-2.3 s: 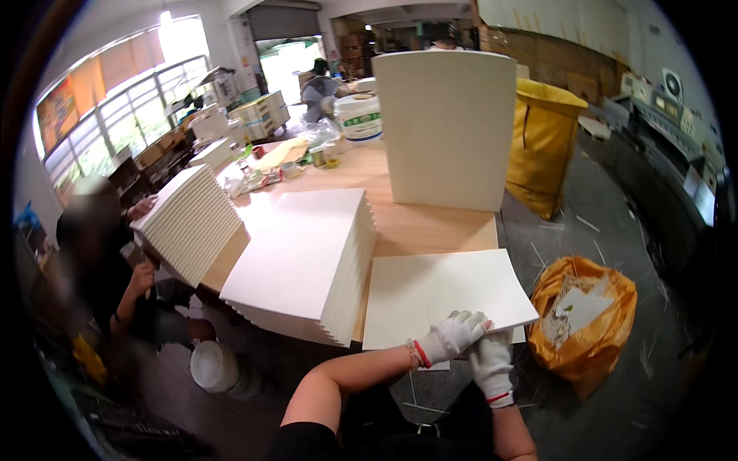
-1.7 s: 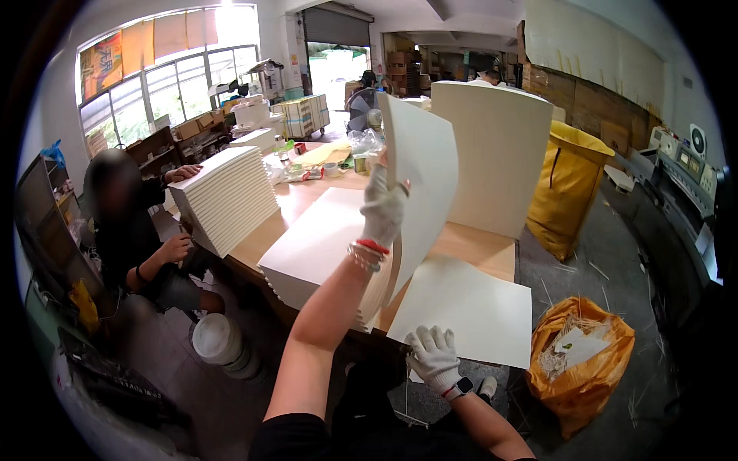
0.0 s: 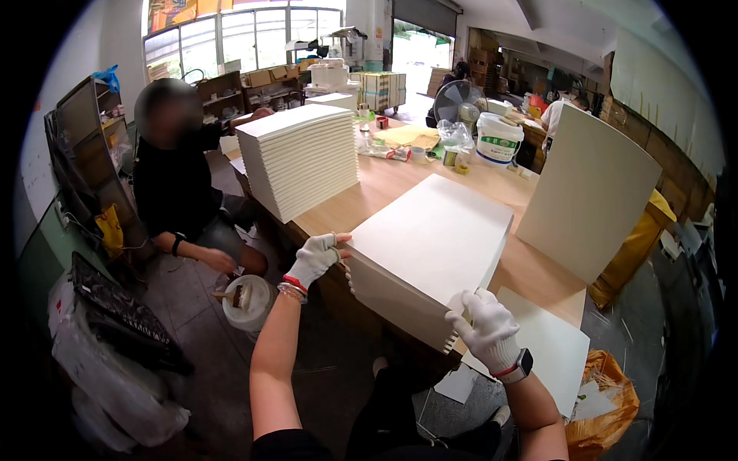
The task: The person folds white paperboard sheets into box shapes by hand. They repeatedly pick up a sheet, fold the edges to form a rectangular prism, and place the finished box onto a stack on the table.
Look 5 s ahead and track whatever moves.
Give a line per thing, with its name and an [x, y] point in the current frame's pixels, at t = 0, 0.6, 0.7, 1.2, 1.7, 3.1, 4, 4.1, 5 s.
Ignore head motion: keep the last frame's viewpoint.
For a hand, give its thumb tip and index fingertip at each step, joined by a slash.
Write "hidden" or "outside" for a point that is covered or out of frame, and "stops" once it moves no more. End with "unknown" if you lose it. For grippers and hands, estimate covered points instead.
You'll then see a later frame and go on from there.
loose white paperboard sheet: [540, 343] [540, 343] [540, 343] [540, 343] [535, 351] [595, 129] [593, 154] stops
tall stack of white paperboard: [586, 194] [586, 194] [586, 194] [586, 194] [586, 194] [586, 194] [586, 194] [586, 194] [584, 178]
left hand: [342, 251]/[348, 239] [338, 252]/[341, 245] [336, 253]/[341, 245] [331, 241]/[326, 220] [472, 380]/[486, 375] [572, 113]/[569, 112] [567, 277]/[559, 269] [542, 335]/[545, 331] [544, 306]/[541, 304]
right hand: [449, 318]/[466, 303] [448, 322]/[463, 298] [449, 320]/[464, 296] [486, 323]/[488, 305] [563, 400]/[555, 403] [659, 244]/[655, 239] [570, 266]/[566, 272] [565, 257]/[556, 272] [554, 250]/[547, 258]

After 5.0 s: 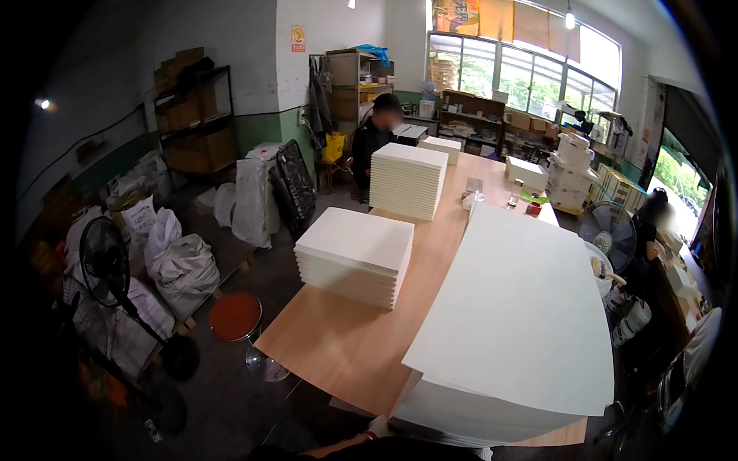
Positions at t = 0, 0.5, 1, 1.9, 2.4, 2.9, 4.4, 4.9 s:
loose white paperboard sheet: [519, 311] [519, 311] [446, 292] [420, 290] [391, 299] [371, 281] [301, 328] [301, 328]
tall stack of white paperboard: [507, 346] [477, 348] [416, 315] [396, 315] [372, 318] [370, 316] [325, 328] [325, 328]
short staggered stack of white paperboard: [355, 256] [355, 256] [355, 256] [355, 256] [355, 256] [355, 256] [363, 250] [374, 242]
left hand: [394, 410]/[402, 412] [370, 395]/[378, 399] [354, 361]/[357, 360] [347, 324]/[357, 334] [377, 309]/[382, 330] [388, 300]/[393, 318] [341, 252]/[350, 265] [355, 245]/[361, 255]
right hand: [484, 418]/[475, 417] [450, 437]/[448, 435] [400, 431]/[402, 432] [458, 427]/[467, 423] outside outside/[416, 454] [350, 319]/[357, 322] [364, 314]/[371, 310]

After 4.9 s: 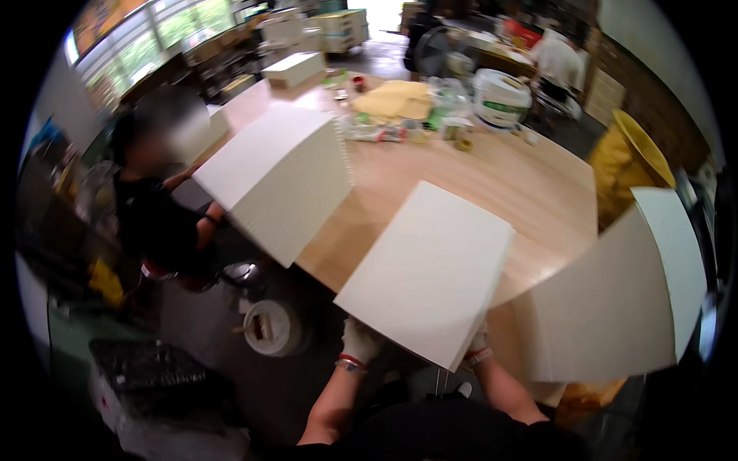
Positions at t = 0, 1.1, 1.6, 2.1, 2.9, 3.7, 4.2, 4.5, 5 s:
loose white paperboard sheet: [680, 265] [640, 249] [638, 249] [639, 286] [638, 288] [666, 282] stops
tall stack of white paperboard: [611, 305] [606, 276] [611, 282] [605, 303] [609, 303] [600, 305] stops
short staggered stack of white paperboard: [429, 273] [423, 269] [423, 269] [423, 269] [423, 269] [423, 269] [426, 267] [434, 272] [414, 259]
left hand: [349, 314]/[368, 308] [482, 334]/[492, 334] [487, 259]/[490, 265] [444, 283]/[457, 288] [455, 283]/[466, 289] [366, 358]/[371, 365] [352, 316]/[366, 310] [366, 309]/[377, 309] [356, 302]/[369, 304]
right hand: [480, 307]/[456, 303] [597, 315]/[594, 316] [594, 339]/[590, 340] [588, 352]/[584, 353] [584, 358]/[579, 357] [542, 310]/[536, 310] [489, 296]/[483, 296] [481, 307]/[475, 306] [476, 321]/[468, 318]

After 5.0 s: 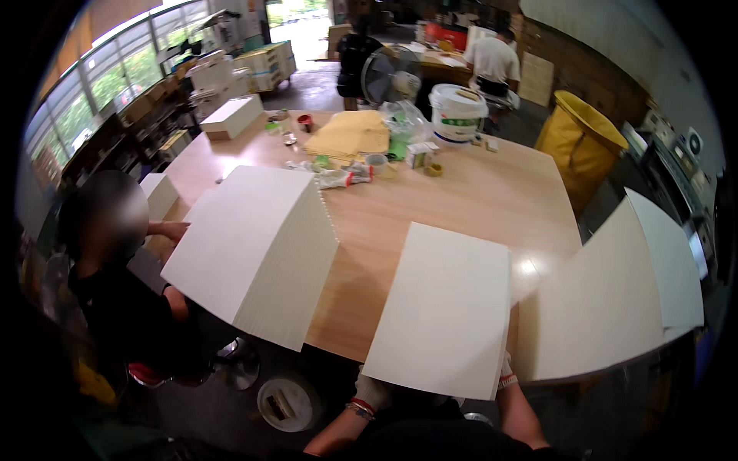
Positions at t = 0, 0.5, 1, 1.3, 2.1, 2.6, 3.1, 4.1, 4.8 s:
tall stack of white paperboard: [611, 294] [611, 294] [611, 294] [611, 294] [611, 294] [611, 294] [618, 303] [627, 298] [641, 295]
short staggered stack of white paperboard: [442, 311] [465, 316] [489, 347] stops
left hand: [379, 360]/[389, 356] [360, 366]/[369, 368] [370, 383]/[372, 390] [344, 408]/[347, 402] [385, 422]/[380, 407] [499, 388]/[521, 379] [623, 317]/[610, 239] [618, 308]/[601, 264] [615, 310]/[579, 263]
right hand: [495, 338]/[486, 337] [482, 375]/[477, 370] [493, 450]/[485, 452] outside outside [635, 417]/[637, 405] [693, 310]/[696, 293] [690, 306]/[692, 284] [687, 307]/[690, 286]

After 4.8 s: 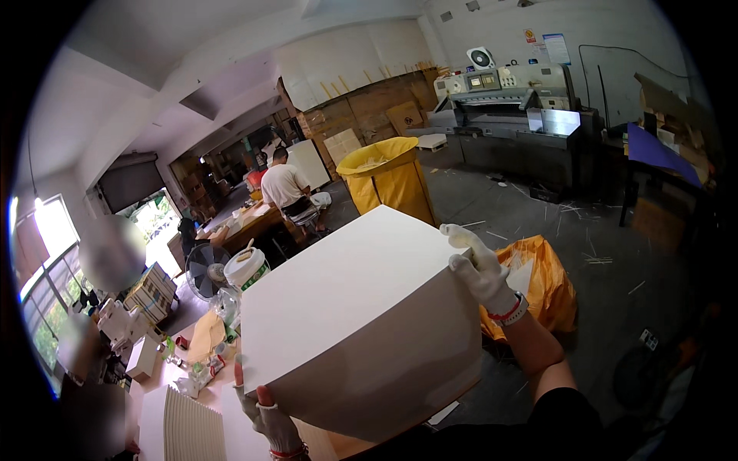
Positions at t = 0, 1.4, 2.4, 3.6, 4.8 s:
left hand: [255, 385]/[234, 368] [390, 296]/[386, 293] [402, 309]/[397, 280] [392, 296]/[401, 272] [396, 303]/[405, 270]
right hand: [450, 260]/[450, 229] [414, 218]/[433, 228] [432, 210]/[441, 225] [433, 221]/[432, 213] [432, 226]/[428, 216]

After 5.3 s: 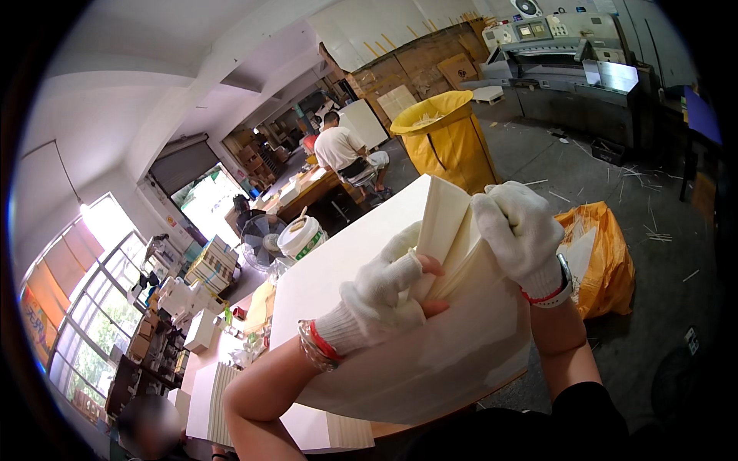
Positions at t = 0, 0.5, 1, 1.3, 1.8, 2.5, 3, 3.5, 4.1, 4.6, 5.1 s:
left hand: [434, 307]/[437, 274] [432, 304]/[443, 269] [438, 308]/[441, 275] [432, 297]/[443, 273] [424, 293]/[448, 269] [431, 297]/[442, 274] [433, 302]/[439, 278] [427, 297]/[443, 274] [428, 297]/[443, 277] [434, 306]/[440, 284] [432, 308]/[436, 287]
right hand: [479, 207]/[477, 206] [477, 211]/[477, 204] [477, 205]/[486, 211] [472, 207]/[490, 220] [477, 206]/[490, 220] [478, 202]/[497, 221] stops

